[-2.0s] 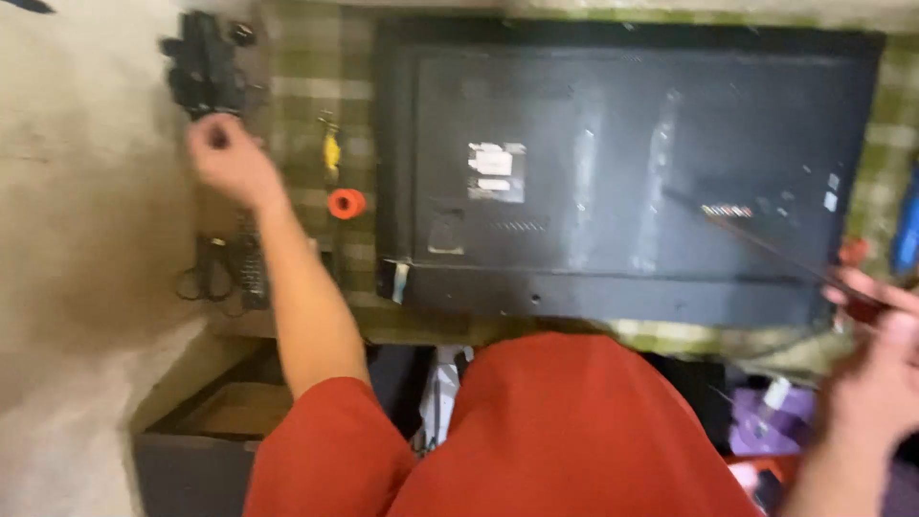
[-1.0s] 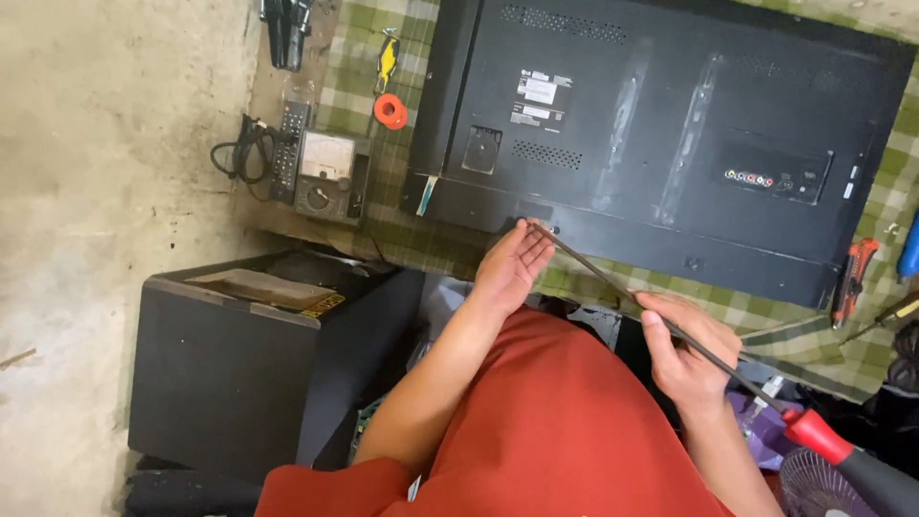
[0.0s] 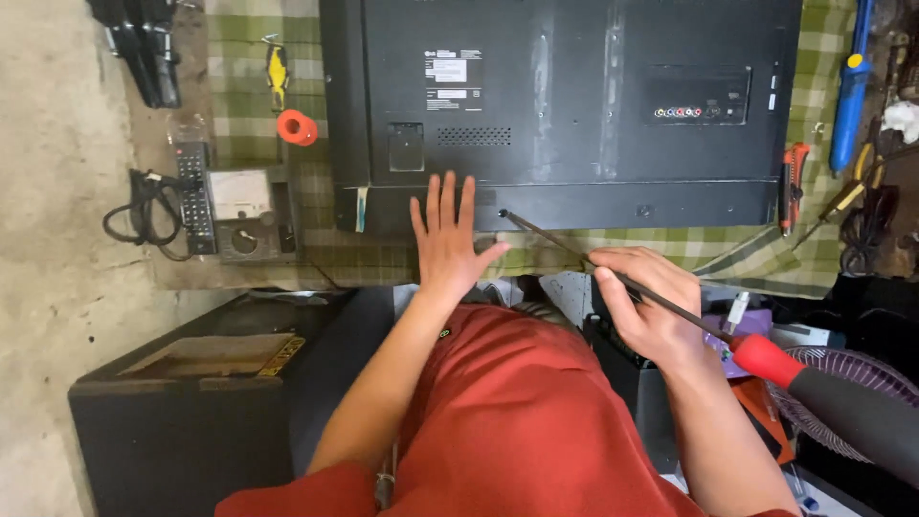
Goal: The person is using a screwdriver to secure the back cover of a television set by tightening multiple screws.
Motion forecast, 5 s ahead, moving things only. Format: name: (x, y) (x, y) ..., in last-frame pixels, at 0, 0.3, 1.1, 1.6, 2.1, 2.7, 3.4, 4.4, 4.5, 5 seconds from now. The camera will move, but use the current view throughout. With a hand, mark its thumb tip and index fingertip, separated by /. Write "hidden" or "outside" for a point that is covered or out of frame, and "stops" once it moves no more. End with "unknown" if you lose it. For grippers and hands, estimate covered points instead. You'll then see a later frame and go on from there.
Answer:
long screwdriver with red and black handle: (725, 339) (715, 296) (557, 134) (493, 117) (452, 52) (478, 62) (461, 138) (619, 136) (662, 168) (741, 219)
small screw: (504, 213) (492, 170) hidden hidden hidden hidden hidden hidden hidden hidden
left hand: (505, 242)/(472, 183) (496, 234)/(478, 167) (465, 239)/(415, 163) (468, 239)/(417, 165) (465, 239)/(416, 165) (452, 215)/(422, 168) (263, 53)/(254, 42) (336, 133)/(343, 127) (353, 130)/(360, 119) (396, 113)/(406, 101)
right hand: (602, 265)/(589, 261) (591, 225)/(578, 219) (431, 132)/(431, 133) (398, 127)/(403, 127) (399, 120)/(388, 106) (395, 111)/(394, 99) (393, 119)/(394, 116) (480, 127)/(475, 115) (531, 139)/(520, 128) (575, 160)/(565, 154)

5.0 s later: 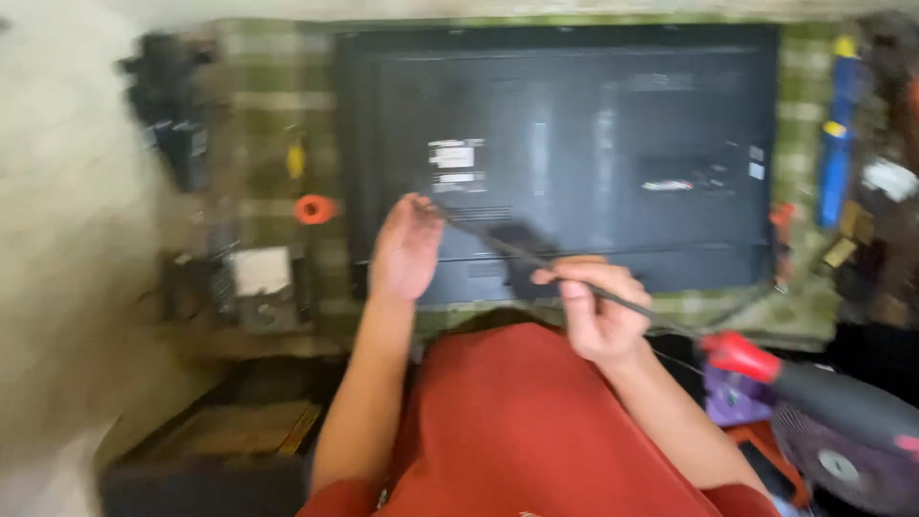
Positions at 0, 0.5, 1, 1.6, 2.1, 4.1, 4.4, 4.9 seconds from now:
long screwdriver with red and black handle: (711, 345) (815, 355) outside outside outside (733, 233) (662, 206) (632, 365)
left hand: (402, 204)/(411, 193) (448, 211)/(448, 197) (484, 247)/(443, 199) unknown
right hand: (564, 279)/(555, 272) (643, 256)/(628, 255) (842, 193)/(823, 198) (815, 179)/(802, 189) (823, 160)/(810, 157) (789, 251)/(783, 236) (707, 234)/(701, 218) (552, 343)/(547, 331)

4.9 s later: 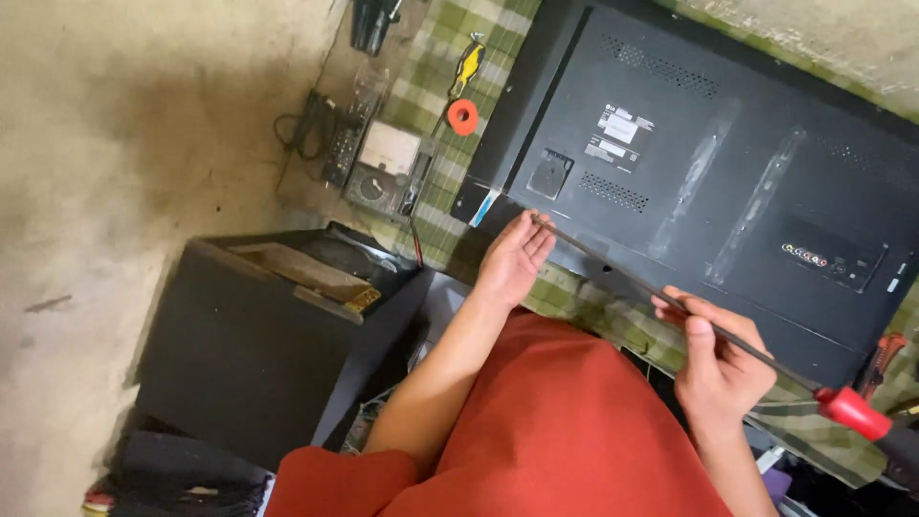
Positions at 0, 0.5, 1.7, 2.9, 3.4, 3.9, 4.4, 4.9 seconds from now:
long screwdriver with red and black handle: (783, 371) (719, 427) (596, 279) (513, 194) (524, 195) (527, 190) (522, 193) (513, 189)
small screw: (536, 217) (489, 238) (433, 211) hidden hidden hidden hidden hidden
left hand: (526, 218)/(536, 214) (483, 237)/(490, 235) (446, 204)/(459, 206) (485, 224)/(448, 215) stops
right hand: (697, 318)/(691, 307) (601, 344)/(597, 337) (500, 241)/(497, 237) (463, 208)/(460, 206) (466, 205)/(464, 202) (470, 204)/(468, 202) (461, 198)/(473, 205) (442, 202)/(452, 198)

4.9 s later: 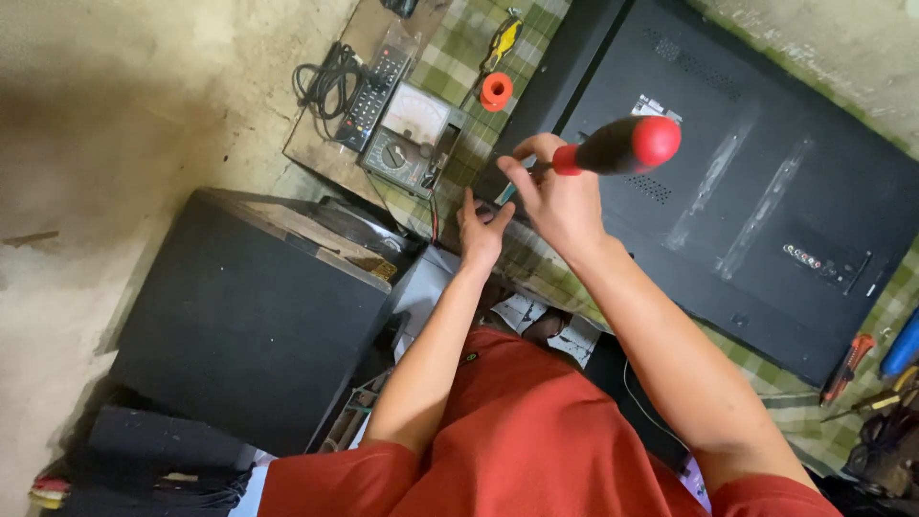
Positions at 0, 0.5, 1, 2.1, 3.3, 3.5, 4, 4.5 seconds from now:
long screwdriver with red and black handle: (586, 155) (570, 144) (548, 152) (809, 222) (889, 299) (883, 299) (868, 277) (847, 74)
small screw: hidden hidden hidden hidden (653, 101) (650, 113) (622, 95) (589, 5)
left hand: (514, 204)/(469, 192) (513, 205)/(469, 190) (511, 202)/(468, 191) outside/(463, 3) (647, 101)/(662, 101) (645, 110)/(659, 111) (617, 98)/(633, 96) (591, 105)/(546, 73)
right hand: (507, 162)/(516, 161) (512, 166)/(509, 155) (512, 170)/(503, 162) (831, 227)/(818, 222) (837, 256)/(830, 243) (832, 260)/(827, 247) (798, 228)/(788, 217) (743, 50)/(732, 51)

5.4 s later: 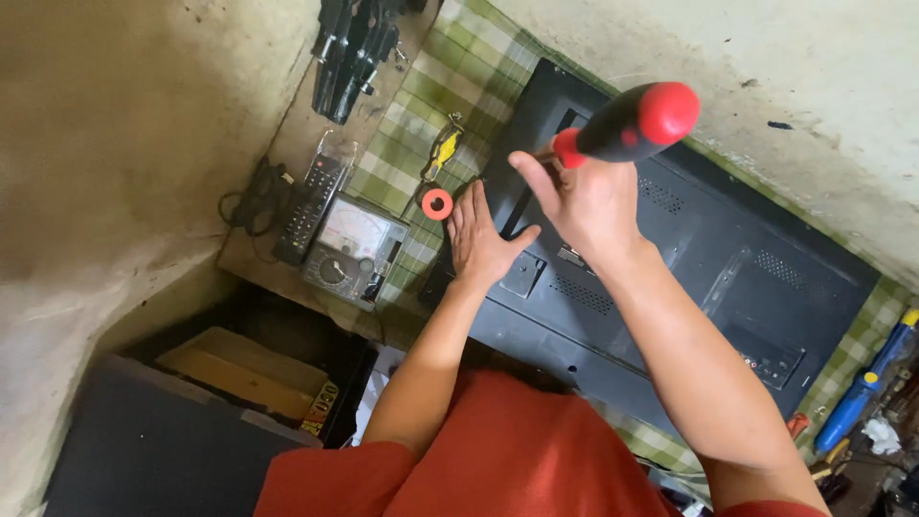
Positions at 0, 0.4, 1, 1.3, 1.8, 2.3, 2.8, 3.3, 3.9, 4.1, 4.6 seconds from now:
long screwdriver with red and black handle: (589, 141) (591, 165) (605, 147) (592, 171) (592, 198) (622, 216) (724, 334) (814, 458) outside (834, 516) (794, 423)
left hand: (537, 236)/(479, 183) (536, 237)/(479, 182) (537, 235)/(479, 183) (534, 237)/(480, 187) (412, 94)/(404, 85) (405, 76)/(397, 79) (401, 73)/(397, 76) (576, 192)/(583, 196) (606, 231)/(616, 220) (603, 231)/(614, 220) (616, 244)/(630, 229)
right hand: (520, 155)/(543, 167) (522, 168)/(533, 163) (538, 171)/(529, 163) (521, 181)/(518, 171) (526, 186)/(528, 176) (556, 188)/(539, 177) (653, 258)/(629, 247) (774, 399)/(763, 367) (771, 452)/(754, 423) (770, 441)/(757, 414) (786, 400)/(757, 377)

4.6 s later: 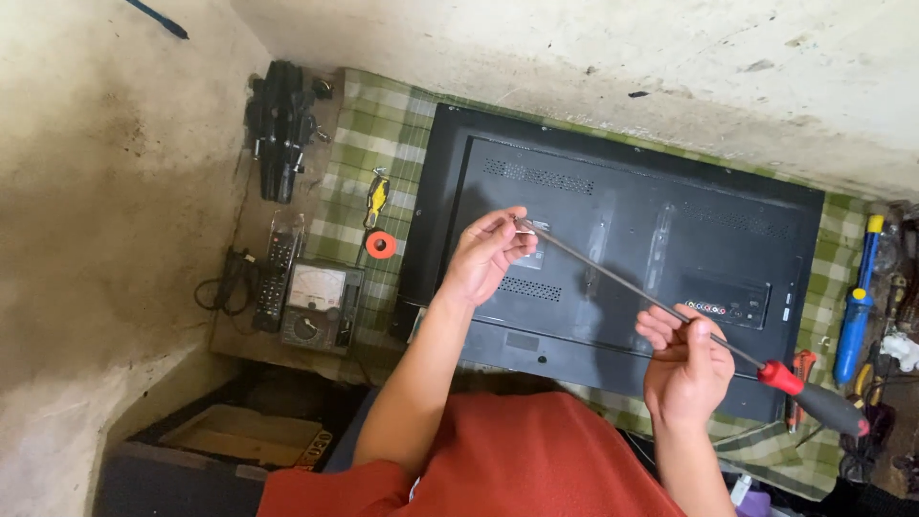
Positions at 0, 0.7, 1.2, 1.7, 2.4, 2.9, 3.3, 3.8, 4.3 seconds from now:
long screwdriver with red and black handle: (718, 342) (739, 363) outside outside outside outside outside outside outside
small screw: (515, 217) (519, 274) (886, 328) (893, 308) outside outside outside (914, 314) (913, 311)
left hand: (511, 228)/(522, 213) (461, 279)/(438, 248) (454, 275)/(437, 243) (461, 283)/(436, 258) (491, 305)/(463, 290) (497, 310)/(468, 295) (500, 312)/(470, 297) (505, 313)/(476, 297) (527, 311)/(482, 296)
right hand: (701, 322)/(679, 311) (711, 342)/(692, 339) outside outside outside outside outside outside outside

